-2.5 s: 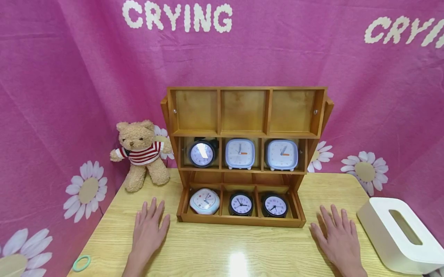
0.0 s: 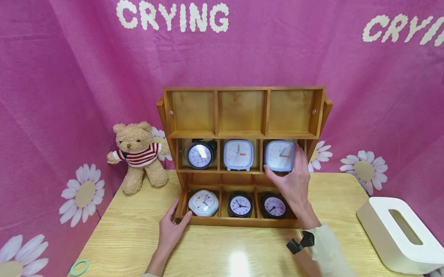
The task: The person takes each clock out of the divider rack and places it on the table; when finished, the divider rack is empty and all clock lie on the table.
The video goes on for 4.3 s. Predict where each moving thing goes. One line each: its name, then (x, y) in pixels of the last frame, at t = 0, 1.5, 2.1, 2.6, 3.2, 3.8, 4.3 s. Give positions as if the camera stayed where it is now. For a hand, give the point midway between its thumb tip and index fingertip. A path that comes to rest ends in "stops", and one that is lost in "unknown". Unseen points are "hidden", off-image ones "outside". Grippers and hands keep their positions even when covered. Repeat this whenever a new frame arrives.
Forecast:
light blue square alarm clock: (280, 156) (312, 193) (327, 197) (320, 191) (325, 184) (332, 181) (332, 180)
right hand: (281, 155) (313, 191) (326, 194) (322, 189) (325, 182) (334, 180) (335, 178)

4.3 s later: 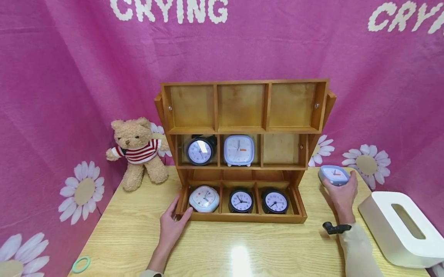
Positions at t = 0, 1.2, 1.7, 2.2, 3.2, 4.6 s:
right hand: (337, 173) (330, 167) (312, 167) (280, 165) (246, 154) (239, 149)

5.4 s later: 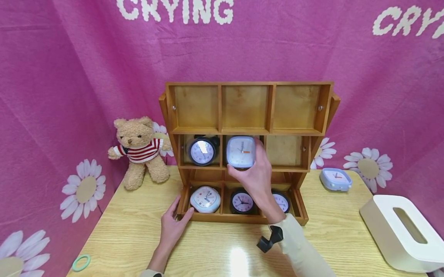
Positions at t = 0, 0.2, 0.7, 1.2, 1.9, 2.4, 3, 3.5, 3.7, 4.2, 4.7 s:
light blue square alarm clock: (241, 152) (245, 155) (261, 165) (293, 178) (349, 176) (337, 181) (328, 196) (327, 199) stops
right hand: (243, 151) (246, 153) (263, 163) (293, 175) (343, 173) (334, 178) (326, 194) (326, 198) (328, 200) (328, 199) (332, 191)

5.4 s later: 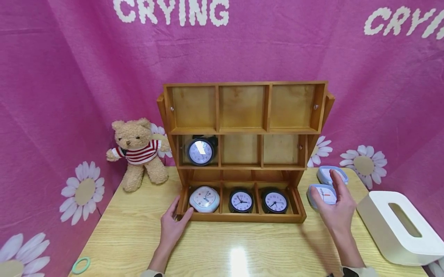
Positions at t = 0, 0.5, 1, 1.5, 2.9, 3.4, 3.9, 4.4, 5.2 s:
black twin-bell alarm clock: (201, 152) (201, 152) (201, 152) (201, 152) (199, 152) (199, 152) (199, 155) (214, 170) (266, 199)
right hand: (320, 178) (294, 179) (250, 176) (218, 166) (201, 152) (201, 151) (201, 154) (215, 169) (265, 195)

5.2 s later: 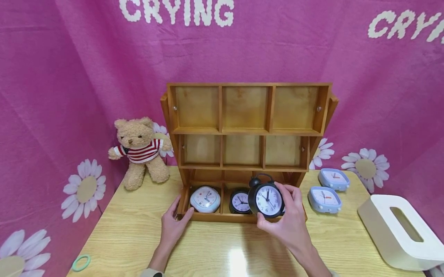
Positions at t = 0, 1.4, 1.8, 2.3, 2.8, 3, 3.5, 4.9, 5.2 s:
black twin-bell alarm clock: (268, 200) (338, 236) (342, 234) (342, 233) (347, 235) stops
left hand: (190, 199) (191, 199) (191, 199) (191, 199) (191, 199) (191, 199) (190, 199) (198, 193) (206, 194)
right hand: (267, 196) (334, 231) (339, 230) (334, 219) (311, 208) (303, 206) (297, 203) stops

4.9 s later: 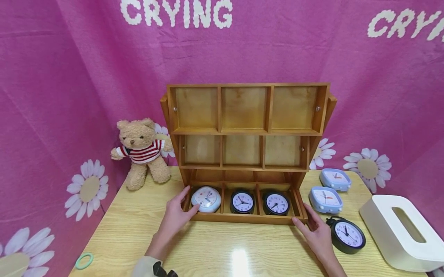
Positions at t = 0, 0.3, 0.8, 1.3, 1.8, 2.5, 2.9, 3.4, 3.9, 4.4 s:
pale blue rounded clock: (206, 199) (207, 199) (208, 198) (209, 196) (210, 197) (210, 196) (209, 193) (200, 197) (168, 200) (163, 197)
left hand: (198, 193) (206, 194) (213, 200) (214, 198) (213, 198) (214, 199) (214, 196) (205, 196) (174, 198) (169, 196)

